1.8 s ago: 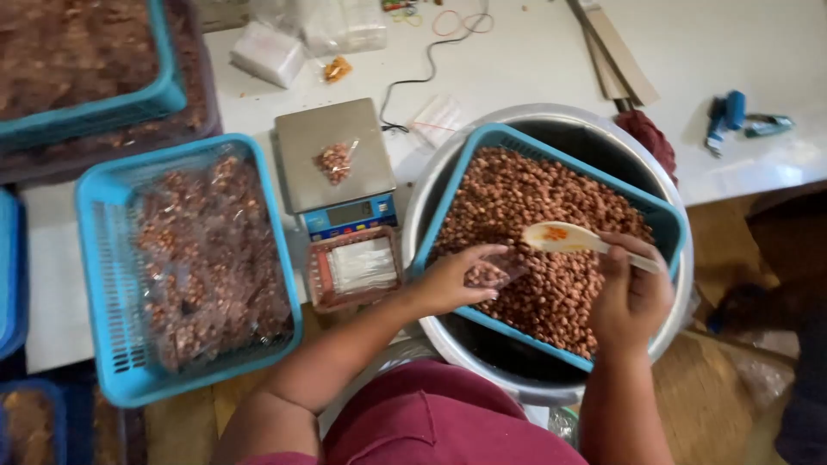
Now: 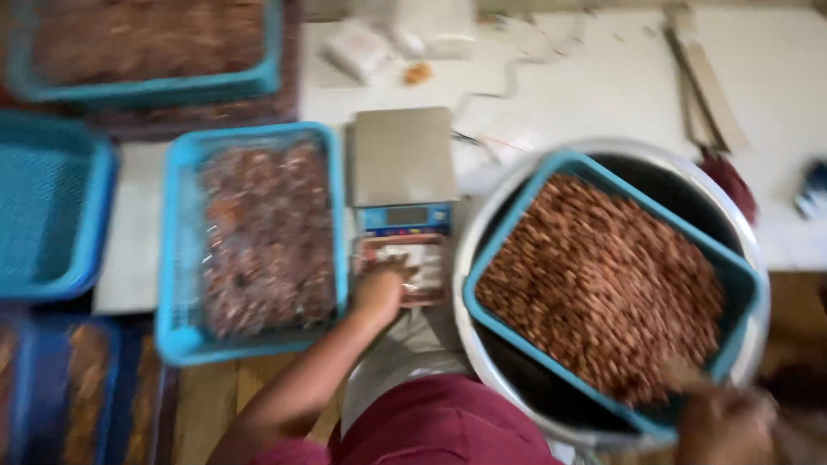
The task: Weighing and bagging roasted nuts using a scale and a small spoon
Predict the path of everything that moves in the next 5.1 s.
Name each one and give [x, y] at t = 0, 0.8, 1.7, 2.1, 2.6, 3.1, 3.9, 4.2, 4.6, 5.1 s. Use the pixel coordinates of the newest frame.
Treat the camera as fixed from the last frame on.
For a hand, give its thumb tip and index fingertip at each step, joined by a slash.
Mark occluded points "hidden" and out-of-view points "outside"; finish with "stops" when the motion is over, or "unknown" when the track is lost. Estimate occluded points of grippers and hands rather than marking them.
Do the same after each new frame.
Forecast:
cream plastic spoon with orange flower: [704, 385] [652, 283] [664, 302] [673, 290] [672, 293] [643, 262] [660, 274] [680, 292] [653, 294] [647, 299]
small clear bag of nuts: hidden [537, 292] [417, 167] [397, 165] [397, 165] [397, 165] [397, 165] [429, 182] [490, 215] [547, 303]
small clear bag of nuts: hidden hidden hidden hidden hidden [535, 277] [467, 235] [441, 211] [404, 177] [404, 177]
left hand: [405, 281]/[412, 274] [538, 305]/[538, 291] [432, 165]/[432, 161] [418, 277]/[420, 258] [403, 276]/[411, 259] [534, 291]/[531, 278] [480, 237]/[485, 236] [426, 175]/[405, 138] [468, 192]/[476, 185] [545, 327]/[567, 281]
right hand: [728, 378]/[716, 403] [696, 283]/[676, 280] [696, 309]/[684, 308] [710, 291]/[695, 289] [711, 294]/[695, 288] [683, 259]/[664, 253] [701, 268]/[687, 266] [721, 293]/[706, 292] [693, 298]/[683, 296] [683, 307]/[671, 297]

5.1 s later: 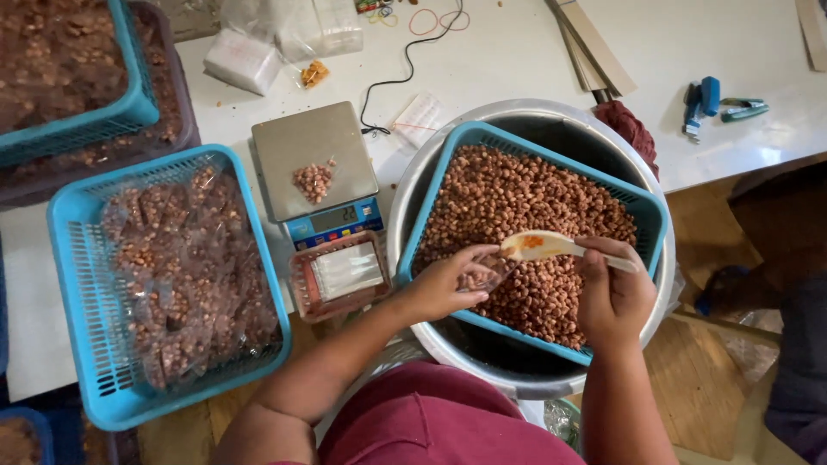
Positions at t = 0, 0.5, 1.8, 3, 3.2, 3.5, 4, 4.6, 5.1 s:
cream plastic spoon with orange flower: [563, 247] [610, 250] [616, 261] [622, 265] [618, 265] [619, 263] [630, 261] [570, 228] [565, 232]
small clear bag of nuts: [482, 273] [318, 143] [300, 146] [300, 146] [300, 146] [308, 160] [220, 200] hidden hidden
small clear bag of nuts: [313, 181] hidden [467, 280] [403, 217] [378, 206] [345, 191] [297, 170] stops
left hand: [486, 295]/[497, 247] [330, 134]/[334, 131] [471, 268]/[489, 251] [414, 210]/[421, 211] [349, 170]/[346, 158] [295, 155]/[271, 137] [280, 206]/[227, 189] [349, 292]/[352, 271] [432, 262]/[431, 254]
right hand: [594, 246]/[583, 239] [640, 249]/[630, 247] [652, 259]/[639, 259] [654, 260]/[647, 260] [649, 259]/[641, 259] [646, 256]/[639, 254] [664, 256]/[656, 257] [574, 226]/[567, 228] [593, 219]/[578, 224]

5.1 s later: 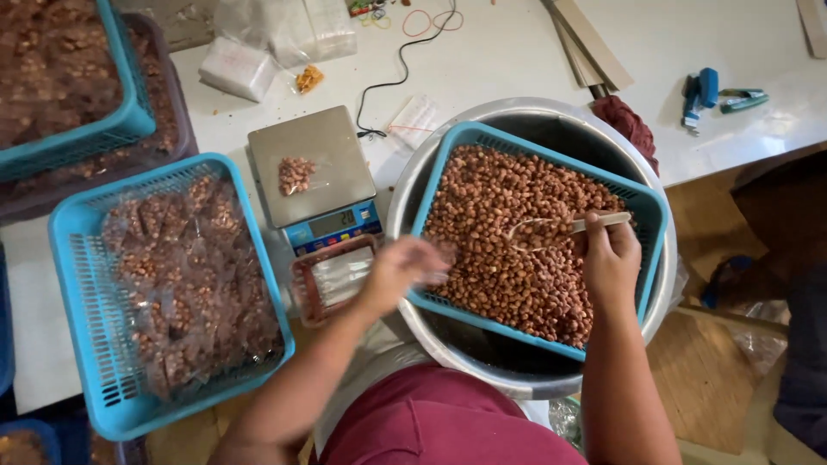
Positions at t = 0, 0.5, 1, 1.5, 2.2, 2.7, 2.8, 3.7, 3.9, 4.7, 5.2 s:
cream plastic spoon with orange flower: [566, 227] [526, 226] [581, 205] [599, 232] [595, 234] [614, 243] [615, 244] [604, 251] [596, 240] [580, 236] [596, 231]
small clear bag of nuts: [296, 174] [296, 174] [296, 174] [306, 171] [455, 266] [470, 275] [471, 277] hidden hidden [303, 168] [303, 168]
small clear bag of nuts: [433, 260] [476, 253] [454, 243] [299, 138] [299, 138] [299, 138] [299, 138] [299, 138] [305, 126] [490, 277] [467, 266]
left hand: [432, 261]/[431, 254] [493, 275]/[488, 245] [450, 224]/[464, 225] [340, 177]/[310, 163] [456, 257]/[465, 235] [474, 274]/[486, 247] [471, 275]/[489, 250] [338, 182]/[337, 170] [346, 157]/[319, 122] [492, 303]/[506, 251] [467, 260]/[479, 255]
right hand: [594, 214]/[579, 220] [543, 227]/[532, 224] [613, 195]/[603, 200] [631, 226]/[618, 228] [626, 226]/[612, 229] [646, 237]/[631, 240] [648, 238]/[633, 242] [633, 243]/[622, 246] [623, 236]/[617, 237] [616, 228]/[601, 225] [629, 222]/[621, 224]

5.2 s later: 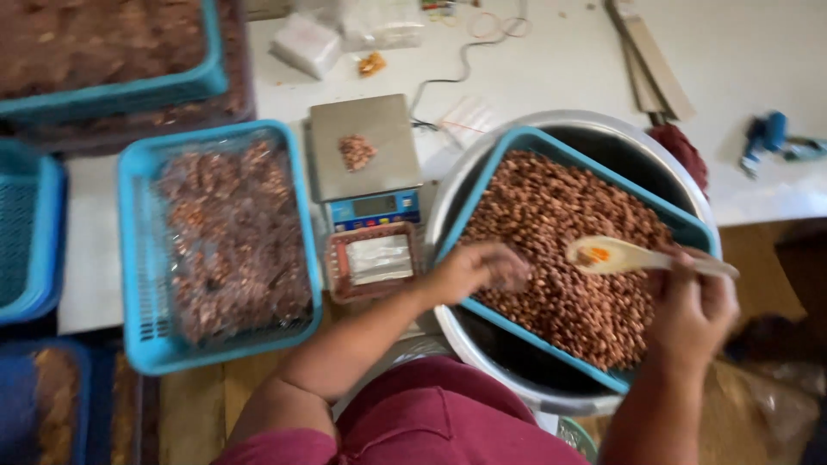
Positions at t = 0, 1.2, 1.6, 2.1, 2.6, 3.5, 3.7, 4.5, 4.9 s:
cream plastic spoon with orange flower: [643, 258] [705, 280] [615, 260] [618, 252] [571, 254] [671, 272] [669, 273] [643, 275] [644, 259]
small clear bag of nuts: [357, 151] [261, 169] hidden hidden hidden hidden hidden hidden hidden
small clear bag of nuts: [507, 271] [363, 170] [363, 170] [363, 170] [363, 170] [364, 178] [255, 170] hidden hidden
small clear bag of nuts: hidden hidden hidden [460, 265] [511, 267] [363, 140] stops
left hand: [505, 266]/[519, 263] [314, 198]/[279, 169] [387, 276]/[388, 262] [468, 264]/[466, 255] [522, 295]/[519, 259] [346, 168]/[350, 164] [241, 178]/[245, 173] [371, 287]/[381, 272] [367, 235]/[376, 221]
right hand: [681, 255]/[672, 255] [721, 283]/[725, 289] [635, 259]/[626, 257] [650, 245]/[633, 249] [596, 272]/[576, 271] [708, 287]/[702, 280] [716, 288]/[698, 276] [663, 272]/[656, 274] [677, 255]/[659, 256]

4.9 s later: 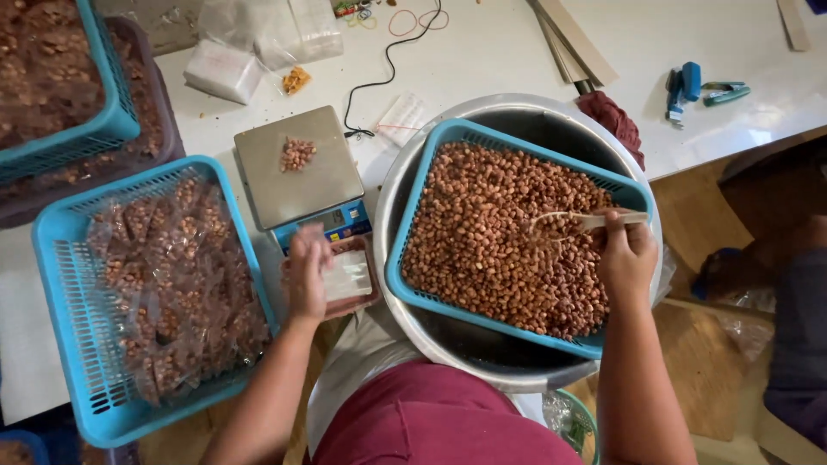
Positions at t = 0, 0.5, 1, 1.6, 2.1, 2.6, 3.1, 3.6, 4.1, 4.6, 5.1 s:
cream plastic spoon with orange flower: [585, 222] [539, 213] [533, 213] [585, 232] [573, 227] [651, 228] [569, 226] [541, 220] [523, 217] [586, 244] [588, 234]
small clear bag of nuts: [297, 154] [297, 154] [297, 154] [298, 150] [177, 214] hidden hidden hidden hidden hidden hidden
small clear bag of nuts: [311, 236] [459, 255] [457, 256] [364, 215] [302, 188] [302, 188] [302, 188] [302, 188] [302, 188] [328, 201] [363, 218]
small clear bag of nuts: hidden hidden hidden hidden hidden hidden hidden [444, 263] [459, 261] [303, 160] [299, 157]
left hand: [317, 250]/[324, 233] [463, 265]/[458, 257] [469, 263]/[476, 239] [331, 179]/[306, 143] [163, 236]/[157, 230] [328, 254]/[320, 255] [338, 287]/[346, 267] [456, 274]/[450, 261] [471, 270]/[471, 244] [317, 163]/[315, 149] [373, 224]/[366, 216]
right hand: [613, 213]/[598, 217] [567, 202]/[551, 201] [566, 226]/[545, 226] [619, 231]/[609, 228] [604, 226]/[592, 221] [678, 233]/[672, 223] [581, 217]/[572, 226] [568, 207]/[551, 208] [553, 206]/[536, 203] [608, 241]/[604, 238] [622, 228]/[604, 226]

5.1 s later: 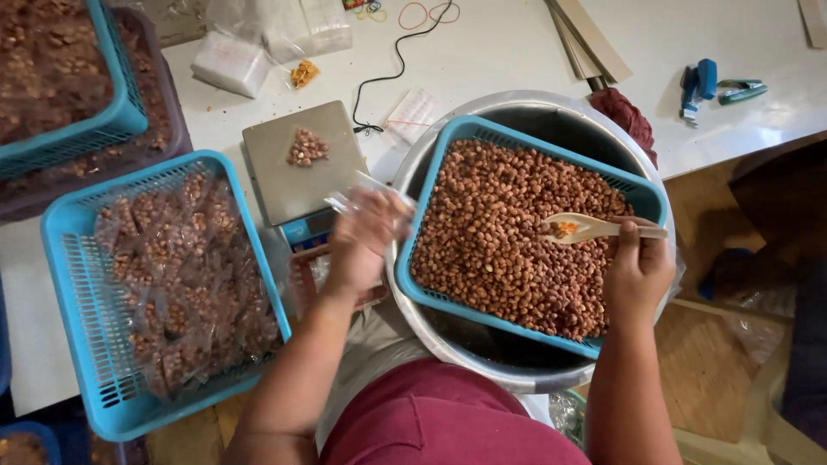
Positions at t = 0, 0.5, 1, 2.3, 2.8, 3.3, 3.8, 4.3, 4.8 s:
cream plastic spoon with orange flower: [601, 229] [568, 228] [600, 236] [625, 248] [604, 248] [565, 239] [582, 240] [602, 247] [611, 240]
small clear bag of nuts: [372, 209] [486, 265] hidden [293, 172] [306, 177] [462, 276] [383, 218] [295, 170] [129, 246]
small clear bag of nuts: [308, 147] [308, 147] [308, 147] [439, 241] [290, 146] [290, 146] [290, 146] [284, 156] [117, 240]
left hand: [383, 215]/[376, 207] [488, 291]/[497, 238] [333, 191]/[335, 170] [435, 217]/[444, 226] [337, 178]/[301, 153] [468, 294]/[473, 238] [392, 218]/[404, 219] [282, 156]/[277, 143] [154, 248]/[129, 239]
right hand: [636, 223]/[617, 221] [603, 218]/[584, 216] [633, 228]/[617, 228] [658, 241]/[644, 240] [636, 242]/[624, 241] [597, 232]/[583, 230] [614, 234]/[605, 231] [632, 239]/[626, 234] [648, 233]/[636, 231]

